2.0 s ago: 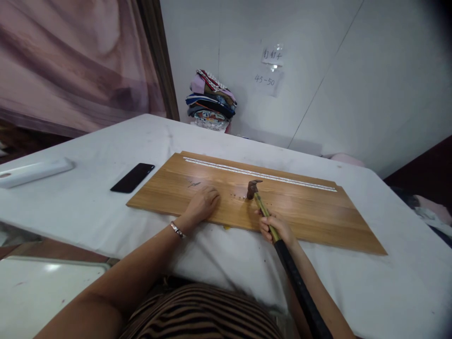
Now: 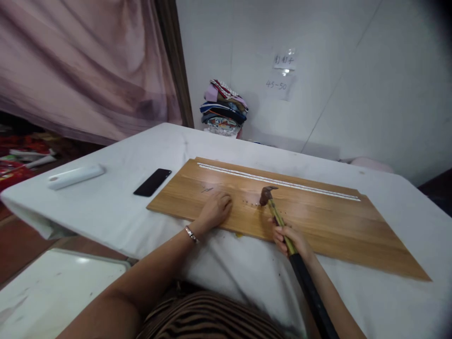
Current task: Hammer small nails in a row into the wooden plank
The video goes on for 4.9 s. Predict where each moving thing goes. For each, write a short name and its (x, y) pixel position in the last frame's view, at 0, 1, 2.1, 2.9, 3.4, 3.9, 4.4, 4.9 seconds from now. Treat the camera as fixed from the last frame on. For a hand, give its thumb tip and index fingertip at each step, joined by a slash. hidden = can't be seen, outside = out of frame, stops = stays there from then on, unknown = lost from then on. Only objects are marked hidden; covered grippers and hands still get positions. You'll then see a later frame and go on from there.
left hand: (232, 203)/(233, 206) (203, 185)/(203, 187) (202, 185)/(201, 190) (201, 185)/(201, 189) (236, 205)/(237, 208) (237, 205)/(238, 208) (234, 201)/(232, 207) (209, 190)/(210, 192)

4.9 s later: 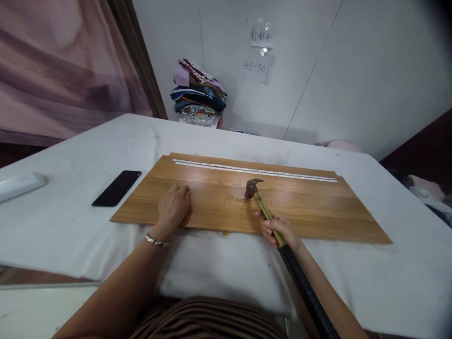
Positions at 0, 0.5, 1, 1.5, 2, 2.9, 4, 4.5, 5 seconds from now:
left hand: (189, 190)/(190, 192) (219, 212)/(221, 212) stops

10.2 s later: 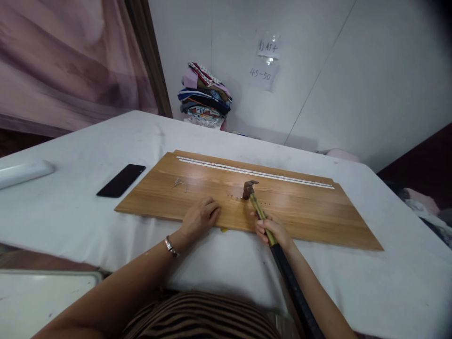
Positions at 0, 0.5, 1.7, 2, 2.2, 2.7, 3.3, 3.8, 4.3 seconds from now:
left hand: (219, 209)/(219, 211) (218, 209)/(220, 211) (219, 210)/(220, 212) (218, 210)/(219, 213) (219, 210)/(217, 214) (219, 211)/(213, 218) (214, 206)/(214, 210) (186, 192)/(184, 194) (193, 194)/(193, 198)

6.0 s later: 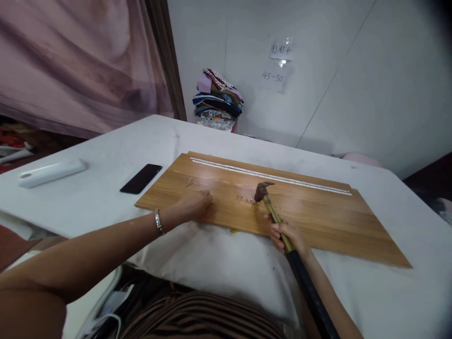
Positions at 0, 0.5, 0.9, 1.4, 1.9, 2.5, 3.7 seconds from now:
claw hammer with yellow and black handle: (287, 243) (285, 242) (287, 241) (291, 238) stops
small metal nail: hidden (214, 200) (229, 196) (248, 191) (260, 197) (260, 199) hidden
right hand: (271, 225)/(265, 218) (271, 224)/(265, 216) (274, 222)/(268, 215) (279, 219)/(273, 212) (282, 217)/(278, 211) stops

